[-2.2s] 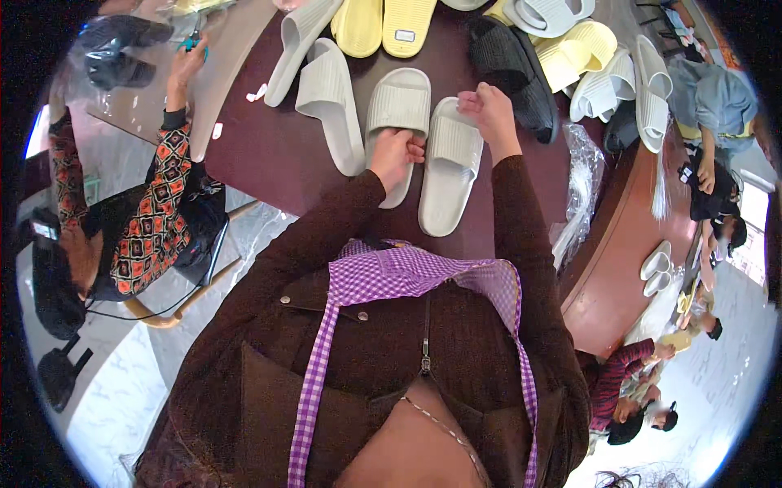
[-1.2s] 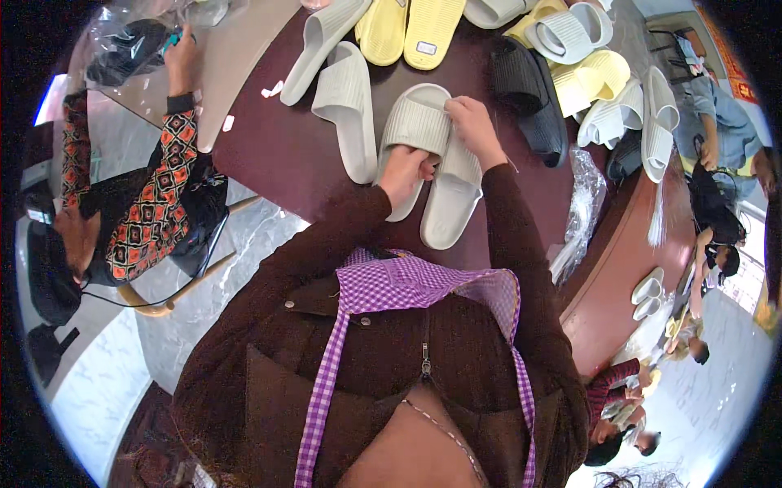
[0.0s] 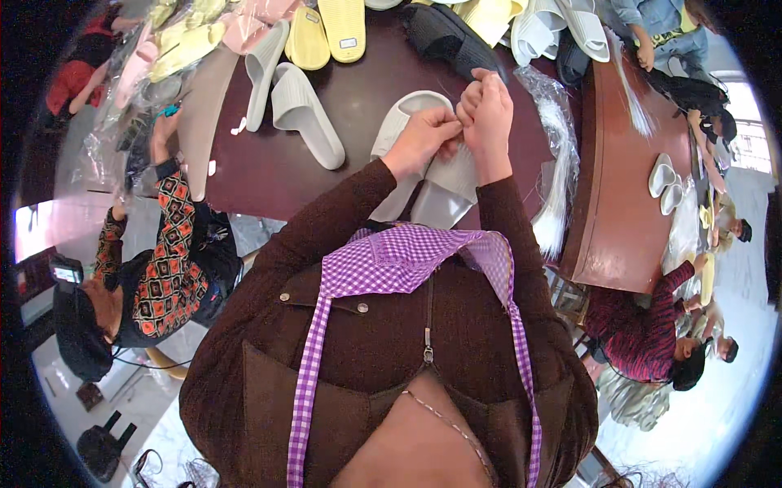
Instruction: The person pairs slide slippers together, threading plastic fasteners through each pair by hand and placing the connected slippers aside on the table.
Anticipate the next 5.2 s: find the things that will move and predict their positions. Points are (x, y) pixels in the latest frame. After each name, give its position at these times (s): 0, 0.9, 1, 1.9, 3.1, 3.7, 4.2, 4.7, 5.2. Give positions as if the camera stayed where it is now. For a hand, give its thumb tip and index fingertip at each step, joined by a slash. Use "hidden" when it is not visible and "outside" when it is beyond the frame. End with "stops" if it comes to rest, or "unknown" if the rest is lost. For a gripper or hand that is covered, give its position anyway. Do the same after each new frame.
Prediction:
light gray slide slipper: (401, 149) (399, 155) (399, 155) (399, 155) (399, 155) (399, 155) (398, 164) (403, 156) (550, 138)
light gray slide slipper: (450, 181) (451, 172) (451, 172) (451, 172) (451, 172) (451, 172) (449, 177) (450, 159) (598, 125)
thin plastic fastener: (462, 117) (449, 107) (446, 105) (445, 118) (444, 125) (445, 128) hidden hidden hidden
left hand: (458, 123)/(461, 129) (441, 112)/(443, 110) (439, 110)/(440, 107) (438, 115)/(443, 114) (435, 122)/(445, 127) (438, 127)/(445, 131) (433, 126)/(432, 113) (283, 127)/(255, 118) (275, 108)/(263, 93)
right hand: (490, 75)/(471, 73) (457, 115)/(454, 112) (453, 118)/(450, 115) (450, 124)/(448, 119) (453, 128)/(453, 123) (452, 132)/(453, 129) (470, 124)/(468, 118) (425, 161)/(439, 159) (592, 159)/(594, 157)

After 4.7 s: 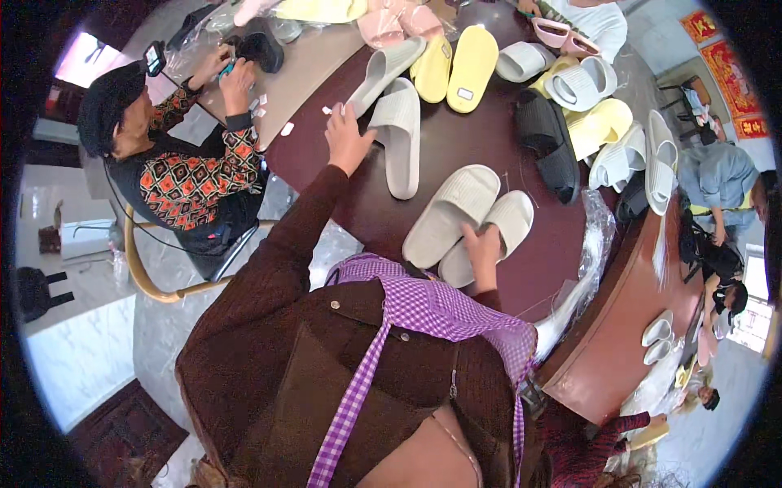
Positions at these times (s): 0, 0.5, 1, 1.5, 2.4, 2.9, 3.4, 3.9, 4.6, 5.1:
light gray slide slipper: (450, 215) (580, 256) (654, 350) stops
light gray slide slipper: (489, 237) (625, 258) (644, 372) stops
light gray slide slipper: (380, 76) (377, 71) (419, 131) (422, 156) (448, 186) stops
light gray slide slipper: (397, 137) (397, 137) (397, 137) (447, 200) (484, 222) stops
clear bag of plastic fasteners: (590, 262) (590, 262) (590, 262) (590, 262) (590, 262) (590, 262) (590, 262) (590, 262) (571, 270) (576, 267)
thin plastic fastener: hidden hidden hidden hidden hidden hidden (514, 311) (548, 301) (517, 244) (462, 197)
left hand: (371, 128)/(355, 105) (371, 109)/(370, 91) (427, 187)/(420, 164) (415, 221)/(413, 187) (439, 246)/(447, 231) (456, 250)/(464, 239) (513, 273)/(526, 267) (542, 291)/(545, 290) (495, 258)/(494, 262) (456, 206)/(461, 208)
right hand: (468, 227)/(479, 233) (607, 288)/(609, 288) (506, 252)/(517, 237) (454, 239)/(471, 229) (522, 304)/(530, 305) (565, 301)/(567, 302) (532, 298)/(528, 297) (555, 304)/(554, 303) (579, 265)/(589, 268) (555, 258)/(552, 257)

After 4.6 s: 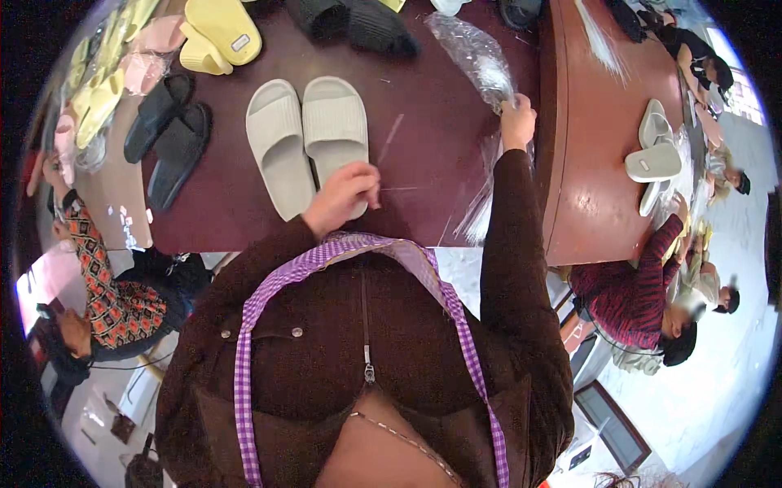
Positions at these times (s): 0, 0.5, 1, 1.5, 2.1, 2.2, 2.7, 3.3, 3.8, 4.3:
light gray slide slipper: (280, 146) (280, 146) (280, 146) (280, 146) (280, 146) (280, 146) (280, 146) (280, 129) (289, 126) (301, 134)
clear bag of plastic fasteners: (497, 110) (477, 109) stops
thin plastic fastener: (389, 142) (283, 153) (323, 196) (306, 223) (351, 152) (360, 139) (353, 135) (357, 101) (361, 74) (369, 62)
left hand: (371, 177)/(377, 178) (283, 168)/(292, 163) (299, 200)/(307, 196) (282, 207)/(291, 203) (282, 219)/(281, 212) (293, 219)/(291, 215) (321, 194)/(320, 189) (309, 163)/(308, 160) (314, 156)/(313, 154) (315, 167)/(315, 160)
right hand: (503, 101)/(519, 96) (444, 128)/(444, 126) (342, 159)/(332, 164) (340, 190)/(347, 189) (374, 154)/(371, 160) (366, 164)/(366, 171) (353, 136)/(357, 144) (361, 153)/(368, 133) (370, 77)/(378, 77) (363, 74)/(370, 72)

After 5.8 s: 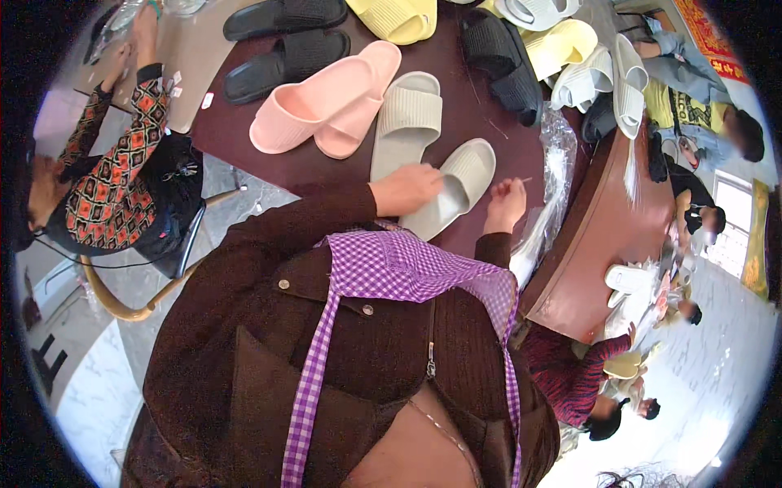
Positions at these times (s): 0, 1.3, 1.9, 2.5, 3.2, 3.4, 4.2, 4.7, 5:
light gray slide slipper: (406, 128) (406, 128) (413, 135) (410, 138) (411, 150) stops
thin plastic fastener: (518, 182) (507, 153) (446, 86) (442, 84) (479, 118) (478, 117) (476, 133) stops
left hand: (429, 196)/(431, 192) (394, 183)/(397, 176) (426, 146)/(432, 137) (430, 147)/(430, 139) (471, 125)/(470, 118) (467, 121)/(466, 118) (471, 128)/(473, 130) (473, 134)/(475, 134) unknown
right hand: (514, 179)/(513, 178) (502, 153)/(502, 153) (449, 94)/(448, 91) (446, 91)/(446, 91) (486, 116)/(484, 113) (493, 126)/(492, 121) (480, 147)/(484, 141) stops

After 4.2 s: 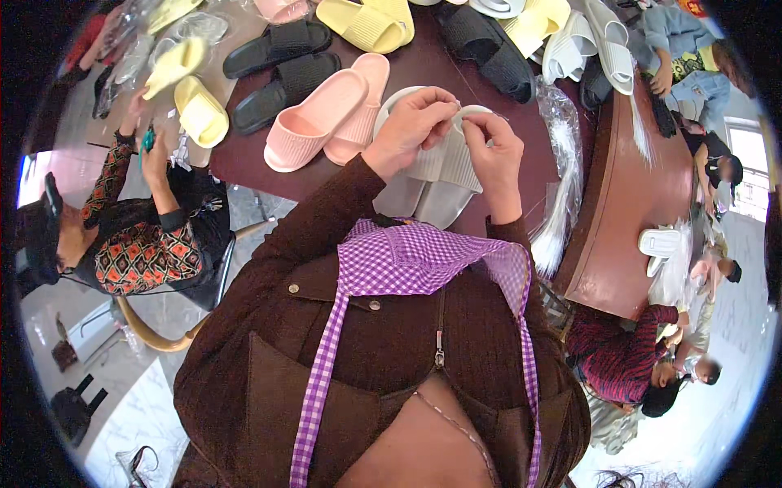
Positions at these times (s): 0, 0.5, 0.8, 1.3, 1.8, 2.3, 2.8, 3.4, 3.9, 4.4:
light gray slide slipper: (407, 149) (407, 149) (407, 149) (407, 149) (407, 149) (407, 149) (407, 149) (401, 148) (464, 160) (661, 193)
light gray slide slipper: (456, 171) (456, 171) (456, 171) (456, 171) (456, 171) (456, 171) (456, 171) (446, 158) (502, 133) (669, 192)
pink slide slipper: (315, 120) (315, 120) (315, 120) (315, 120) (315, 120) (315, 120) (315, 120) (319, 108) (316, 120) (435, 100)
right hand: (469, 124)/(470, 118) (470, 122)/(472, 114) (471, 123)/(471, 117) (469, 123)/(469, 117) (470, 126)/(469, 121) (469, 124)/(468, 121) (471, 119)/(470, 114) (433, 160)/(446, 154) (500, 147)/(507, 147) (632, 183)/(644, 170)

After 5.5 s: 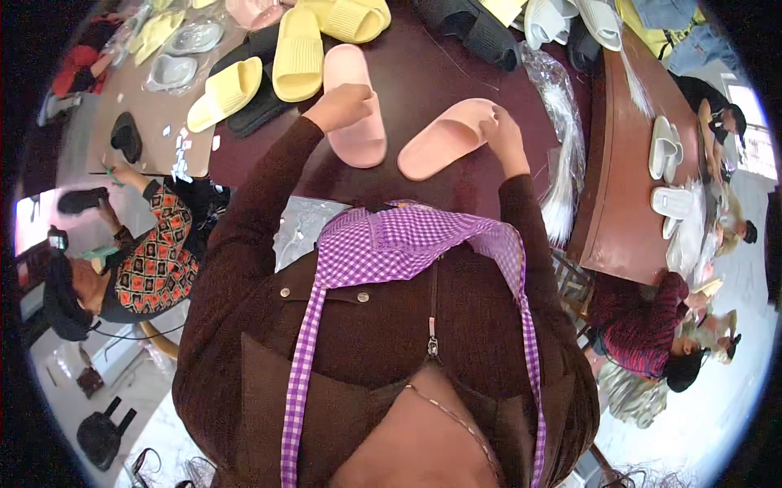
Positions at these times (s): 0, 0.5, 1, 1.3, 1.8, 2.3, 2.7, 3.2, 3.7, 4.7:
pink slide slipper: (354, 107) (405, 154) (423, 140) (434, 130) (432, 118) stops
pink slide slipper: (450, 138) (461, 116) (392, 107) (396, 98) (389, 102) (382, 108) stops
thin plastic fastener: hidden hidden (485, 82) (485, 82) (485, 82) (485, 82) (485, 82) (480, 83) (507, 77) (376, 186)
left hand: (366, 105)/(363, 97) (397, 133)/(397, 136) (421, 140)/(422, 131) (420, 122)/(414, 112) (414, 110)/(403, 109) (408, 117)/(397, 116) (449, 135)/(446, 128) (469, 82)/(469, 79) (494, 95)/(494, 98) (357, 159)/(362, 161)
right hand: (487, 116)/(498, 107) (499, 124)/(497, 129) (462, 122)/(463, 112) (516, 183)/(520, 180) (524, 177)/(528, 181) (527, 174)/(529, 177) (508, 159)/(508, 161) (535, 157)/(550, 144) (538, 137)/(540, 133) (418, 175)/(412, 185)

